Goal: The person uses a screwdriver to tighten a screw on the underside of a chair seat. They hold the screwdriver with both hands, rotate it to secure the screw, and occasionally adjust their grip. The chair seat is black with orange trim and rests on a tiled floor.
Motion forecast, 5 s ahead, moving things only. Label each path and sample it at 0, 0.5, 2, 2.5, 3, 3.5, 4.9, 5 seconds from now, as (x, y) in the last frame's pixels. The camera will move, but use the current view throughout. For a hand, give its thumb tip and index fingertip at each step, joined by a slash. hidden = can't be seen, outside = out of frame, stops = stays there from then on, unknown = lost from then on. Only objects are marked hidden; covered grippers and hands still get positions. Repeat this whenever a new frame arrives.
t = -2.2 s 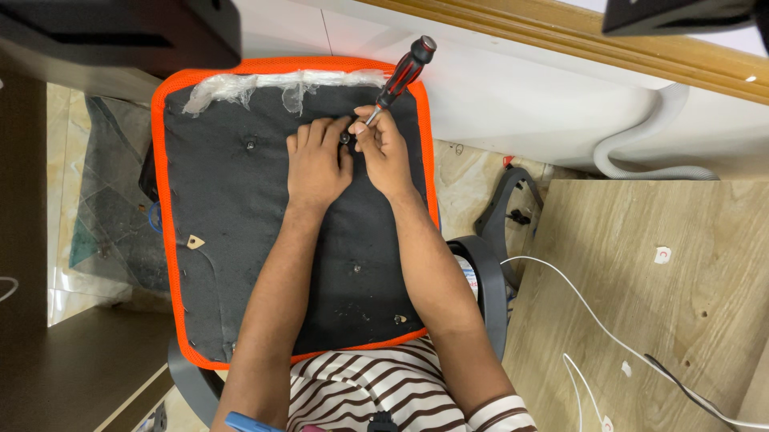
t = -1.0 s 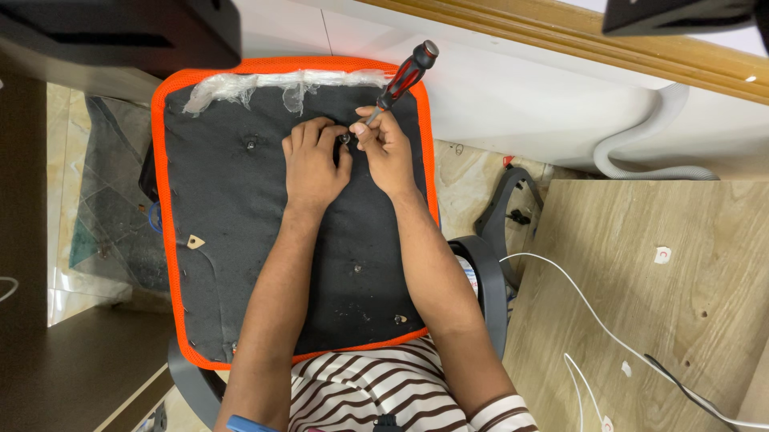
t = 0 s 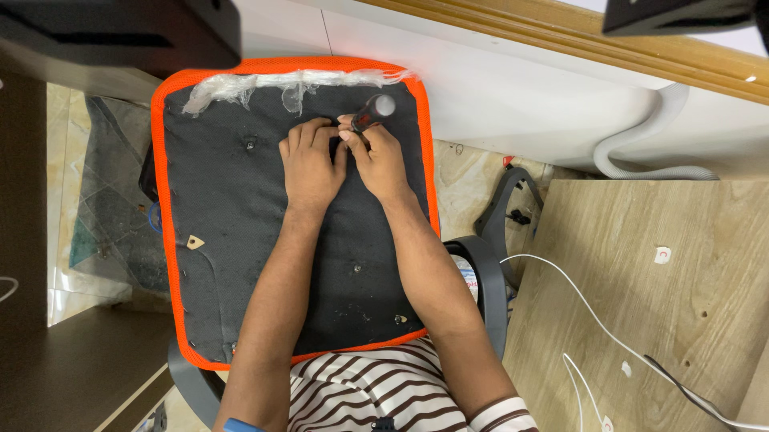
red and black screwdriver: (370, 114) (365, 108) (386, 98) (377, 102) (368, 101) (363, 100) stops

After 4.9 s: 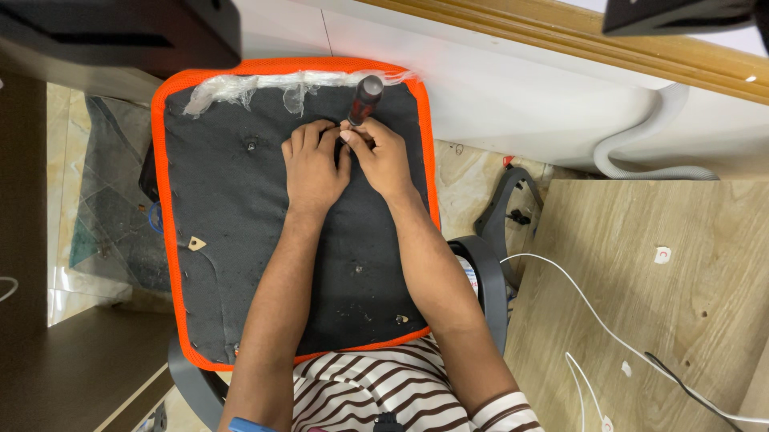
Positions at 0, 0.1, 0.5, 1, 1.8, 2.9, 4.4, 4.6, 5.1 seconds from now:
red and black screwdriver: (362, 104) (362, 105) (371, 97) (371, 100) (362, 96) (376, 97) (373, 108) (387, 98) (378, 97)

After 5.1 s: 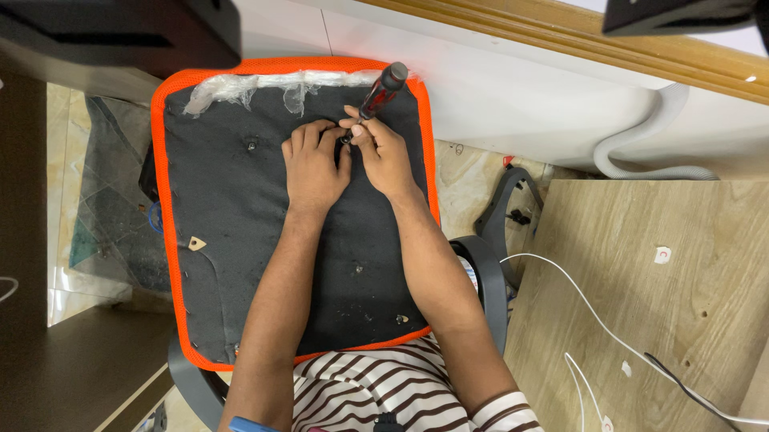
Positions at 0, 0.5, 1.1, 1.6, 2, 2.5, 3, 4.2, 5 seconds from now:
red and black screwdriver: (379, 96) (366, 106) (383, 113) (373, 116) (367, 116) (362, 112) (362, 111) (369, 112) (382, 120)
right hand: (353, 128)/(347, 112) (346, 132)/(347, 123) (347, 131)/(349, 130) (344, 135)/(345, 130) stops

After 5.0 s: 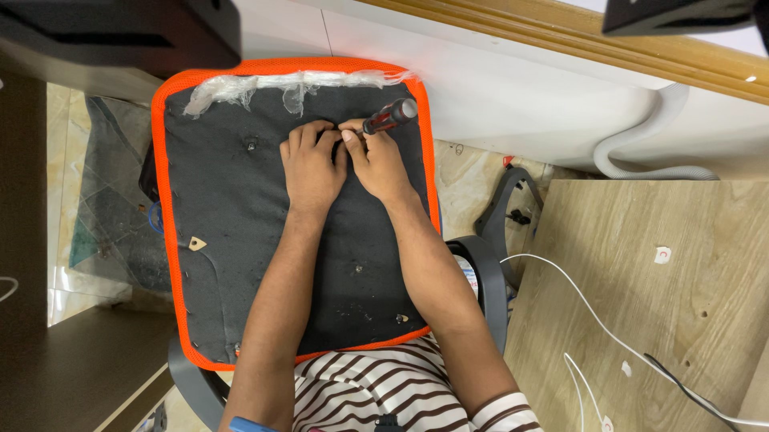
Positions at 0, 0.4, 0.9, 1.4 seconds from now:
red and black screwdriver: (382, 120) (385, 115) (396, 125) (412, 163)
left hand: (341, 144)/(338, 134) (341, 145)/(340, 136) (370, 169)/(350, 130) (369, 176)/(349, 132)
right hand: (344, 133)/(341, 130) (349, 134)/(349, 132) (358, 134)/(353, 126) (383, 140)/(379, 134)

